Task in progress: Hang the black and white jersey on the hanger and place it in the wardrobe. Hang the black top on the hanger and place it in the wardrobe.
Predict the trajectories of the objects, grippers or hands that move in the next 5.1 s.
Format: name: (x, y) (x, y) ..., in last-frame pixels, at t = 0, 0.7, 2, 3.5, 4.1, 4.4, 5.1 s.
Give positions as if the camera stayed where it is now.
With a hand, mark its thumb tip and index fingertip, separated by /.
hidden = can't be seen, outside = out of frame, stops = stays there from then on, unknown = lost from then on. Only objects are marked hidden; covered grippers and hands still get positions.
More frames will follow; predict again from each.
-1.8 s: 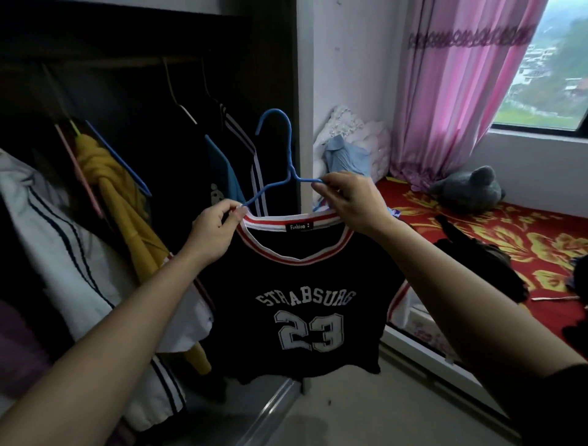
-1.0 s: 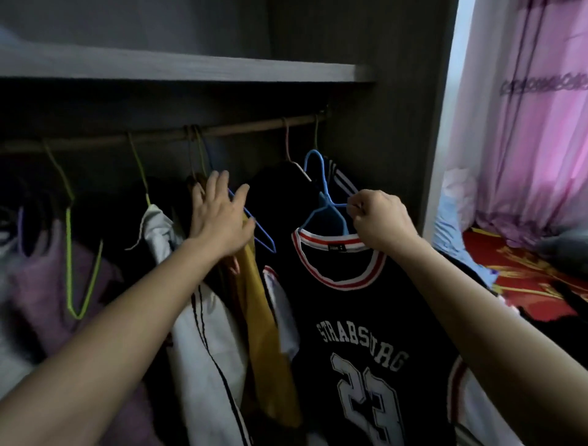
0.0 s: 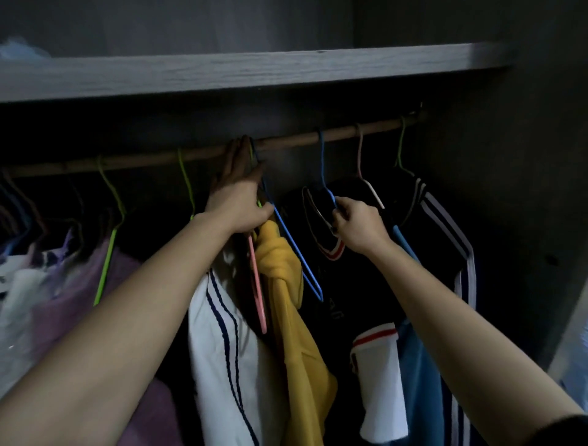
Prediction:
left hand: (272, 204)/(266, 158) (354, 350)/(342, 295) outside outside outside outside outside
right hand: (337, 210)/(332, 198) (452, 371)/(470, 322) unknown

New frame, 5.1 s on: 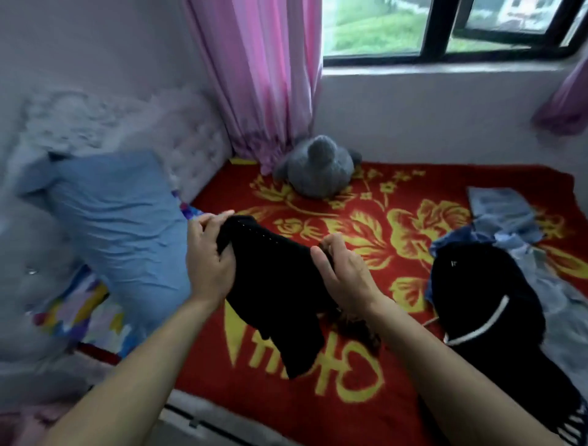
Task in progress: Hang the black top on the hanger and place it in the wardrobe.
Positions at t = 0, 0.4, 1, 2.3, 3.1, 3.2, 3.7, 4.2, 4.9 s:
black long-sleeved top: (276, 285) (228, 377) outside hidden hidden hidden hidden hidden hidden
left hand: (230, 236)/(230, 213) (106, 359)/(119, 345) outside unknown
right hand: (314, 251)/(323, 250) (250, 321)/(274, 316) outside unknown

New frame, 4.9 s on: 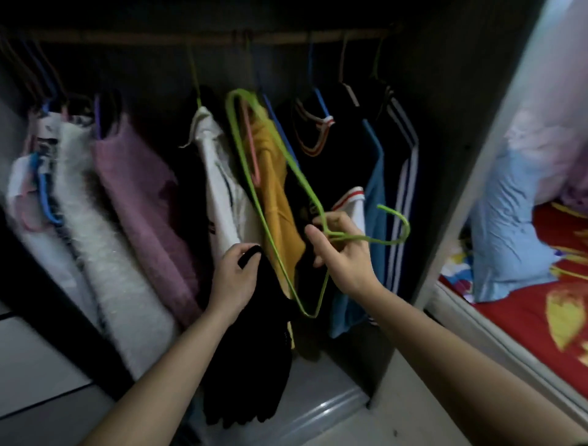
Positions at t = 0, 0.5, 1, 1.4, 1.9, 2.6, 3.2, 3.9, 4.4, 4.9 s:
black long-sleeved top: (250, 349) (511, 412) outside outside (561, 395) (582, 394) outside outside outside outside
lime green hanger: (308, 221) outside outside outside outside outside outside outside outside outside
left hand: (257, 252)/(260, 246) (534, 311)/(526, 309) outside outside outside outside outside outside outside outside
right hand: (307, 228)/(316, 229) (555, 346)/(580, 350) outside outside outside outside outside outside outside outside

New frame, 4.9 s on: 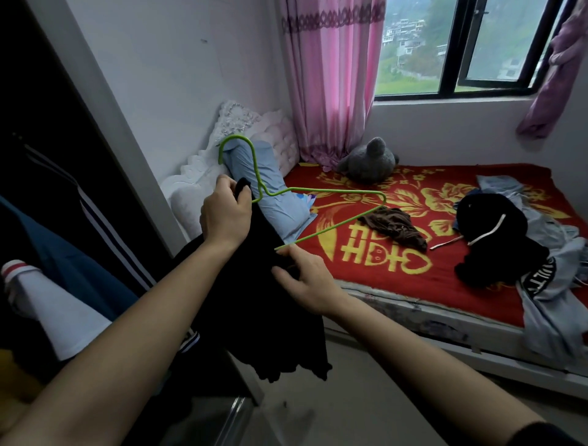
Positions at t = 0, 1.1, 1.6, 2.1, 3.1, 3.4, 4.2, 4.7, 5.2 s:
black long-sleeved top: (262, 299) (281, 285) (278, 291) (273, 291) (297, 312) (295, 306) (308, 278) (292, 284) (202, 313)
lime green hanger: (271, 204) (257, 213) (259, 211) (240, 222) (308, 220) (327, 241) (304, 190) (285, 186) (143, 234)
left hand: (244, 184)/(237, 191) (238, 204)/(229, 224) (261, 195)/(246, 217) (233, 209)/(224, 213) (294, 239)/(294, 231) (280, 213)/(279, 207) (260, 219)/(262, 211) (231, 208)/(231, 202) (68, 287)/(65, 283)
right hand: (275, 266)/(275, 259) (361, 221)/(367, 207) (353, 227)/(354, 218) (341, 261)/(346, 215) (327, 235)/(324, 232) (349, 267)/(346, 273) (330, 192)/(329, 193) (319, 197)/(328, 201) (189, 233)/(197, 231)

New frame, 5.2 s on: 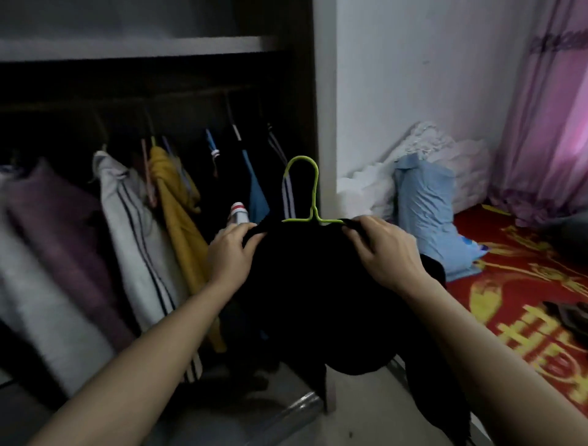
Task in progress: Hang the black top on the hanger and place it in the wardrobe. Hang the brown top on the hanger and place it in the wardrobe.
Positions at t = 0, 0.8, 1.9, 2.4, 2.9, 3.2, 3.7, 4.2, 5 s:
black long-sleeved top: (331, 294) (195, 269) (182, 190) (185, 206) (176, 215) (176, 215) hidden hidden hidden
lime green hanger: (314, 216) (217, 194) (171, 119) (172, 128) (172, 128) (172, 128) hidden hidden hidden
left hand: (258, 231)/(257, 228) (205, 208)/(200, 192) (134, 110)/(126, 89) (128, 122)/(112, 85) (144, 202)/(142, 176) (196, 244)/(195, 222) (501, 321)/(490, 287) outside outside
right hand: (346, 229)/(351, 230) (241, 203)/(261, 217) (176, 128)/(182, 139) (181, 149)/(191, 158) (217, 210)/(217, 204) (253, 249)/(261, 237) outside outside outside

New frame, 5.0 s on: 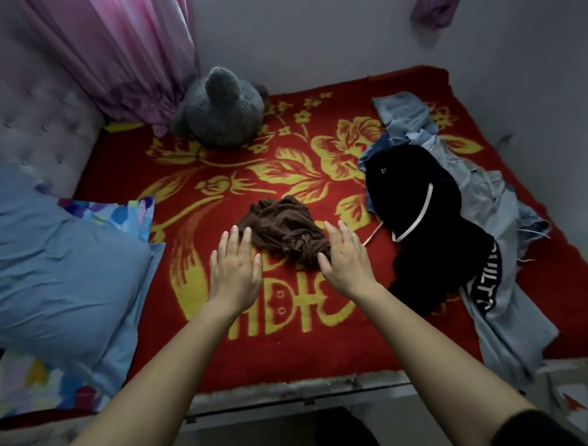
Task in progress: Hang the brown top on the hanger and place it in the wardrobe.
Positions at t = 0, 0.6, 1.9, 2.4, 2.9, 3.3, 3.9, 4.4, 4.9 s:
brown top: (287, 229) (287, 229) (283, 235) (277, 288) (271, 284) (270, 285) (245, 239) (115, 393) hidden
left hand: (258, 253)/(246, 227) (267, 268)/(265, 250) (210, 251)/(207, 255) (243, 339)/(239, 328) (322, 312)/(311, 307) (298, 324)/(294, 322) (193, 223)/(201, 219) outside unknown
right hand: (320, 251)/(329, 221) (301, 272)/(309, 249) (330, 219)/(332, 220) (330, 321)/(334, 314) (343, 301)/(337, 278) (329, 291)/(329, 291) (276, 176)/(273, 174) outside/(3, 315) unknown

